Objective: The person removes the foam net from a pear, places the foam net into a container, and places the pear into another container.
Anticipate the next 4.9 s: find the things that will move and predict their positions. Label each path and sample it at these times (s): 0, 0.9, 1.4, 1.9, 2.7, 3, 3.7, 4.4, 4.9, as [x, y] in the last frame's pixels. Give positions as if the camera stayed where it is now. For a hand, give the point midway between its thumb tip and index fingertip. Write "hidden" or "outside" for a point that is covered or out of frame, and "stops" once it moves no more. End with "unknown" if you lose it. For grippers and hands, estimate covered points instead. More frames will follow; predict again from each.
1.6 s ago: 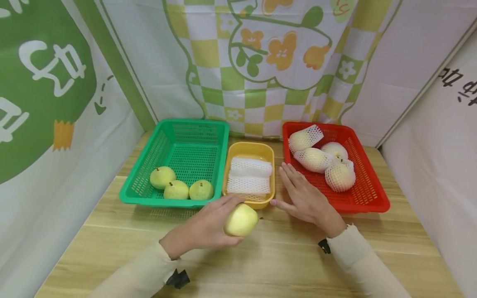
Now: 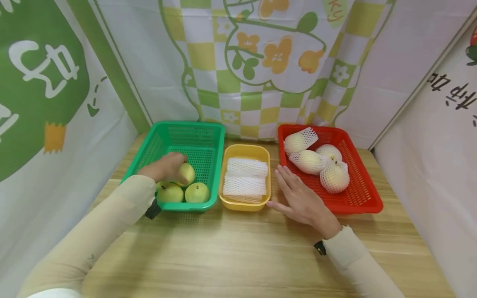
yellow-green pear: [335, 177] [335, 177] [335, 177] [335, 177] [335, 177] [335, 177] [333, 178] [336, 181] [338, 165]
white foam net: [335, 177] [335, 177] [335, 177] [335, 177] [335, 177] [335, 177] [332, 178] [334, 181] [334, 164]
left hand: [183, 173] [190, 159] [218, 181] [222, 193] unknown

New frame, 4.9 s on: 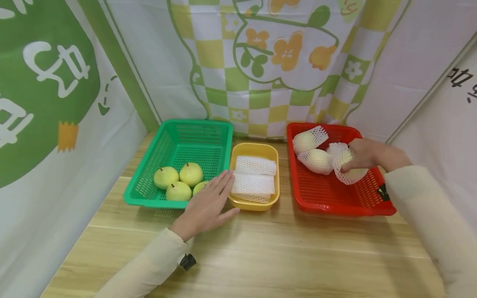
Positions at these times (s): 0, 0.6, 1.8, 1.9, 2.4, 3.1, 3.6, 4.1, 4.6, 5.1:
yellow-green pear: [350, 165] [328, 159] [267, 222] [264, 224] [270, 232] [280, 233] [278, 231] [276, 231] [264, 232] [248, 231]
white foam net: [347, 164] [326, 160] [264, 221] [262, 222] [271, 232] [281, 233] [280, 231] [281, 231] [273, 232] [266, 233]
right hand: [337, 166] [315, 160] [256, 218] [254, 218] [262, 230] [274, 231] [271, 229] [268, 227] [265, 232] [264, 231]

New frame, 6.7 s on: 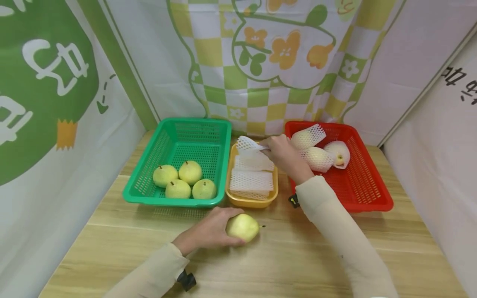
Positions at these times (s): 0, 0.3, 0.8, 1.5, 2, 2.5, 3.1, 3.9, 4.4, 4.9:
yellow-green pear: [243, 228] [243, 228] [241, 229] [240, 230] [241, 229] [241, 229] [242, 232] [242, 232] [242, 233] [217, 173]
white foam net: [253, 153] [249, 150] [248, 151] [245, 161] [241, 157] [243, 160] [250, 159] stops
left hand: [239, 226] [239, 227] [237, 226] [236, 227] [237, 227] [237, 226] [240, 229] [239, 230] [239, 230] [220, 176]
right hand: [253, 151] [246, 143] [245, 144] [251, 172] [233, 164] [235, 168] [259, 164] [273, 188] stops

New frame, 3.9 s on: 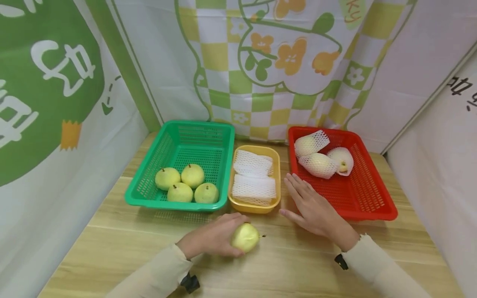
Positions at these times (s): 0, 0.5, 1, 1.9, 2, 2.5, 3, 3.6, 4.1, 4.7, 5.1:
yellow-green pear: [244, 238] [245, 238] [222, 178] [214, 166] stops
left hand: [241, 235] [242, 235] [224, 181] [210, 165] [211, 166] [211, 167] [211, 157] [223, 182] [224, 193] [225, 194] unknown

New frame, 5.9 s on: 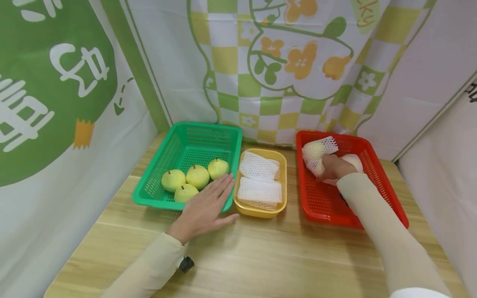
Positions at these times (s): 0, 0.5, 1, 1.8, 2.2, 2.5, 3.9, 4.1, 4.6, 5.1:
yellow-green pear: [322, 167] [321, 167] [318, 163] [280, 229] [274, 238] [272, 239] [278, 238] [277, 237] [274, 235] [269, 236]
white foam net: [319, 168] [318, 167] [311, 163] [275, 230] [268, 238] [266, 239] [273, 237] stops
right hand: [312, 174] [314, 171] [305, 164] [274, 226] [266, 236] stops

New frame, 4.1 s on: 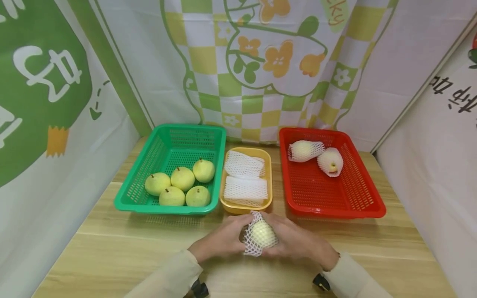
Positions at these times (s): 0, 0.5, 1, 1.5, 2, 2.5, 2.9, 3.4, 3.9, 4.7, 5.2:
yellow-green pear: [262, 233] [259, 232] [255, 232] [239, 233] [231, 232] stops
white foam net: [259, 233] [258, 233] [258, 233] [253, 233] [269, 231] [275, 214] [255, 190] [242, 189] stops
left hand: [248, 230] [245, 229] [247, 232] [237, 233] [227, 231] stops
right hand: [251, 229] [252, 229] [250, 230] [251, 233] [264, 231] [273, 214] [255, 192] [240, 193] [243, 196] [232, 188] [235, 186]

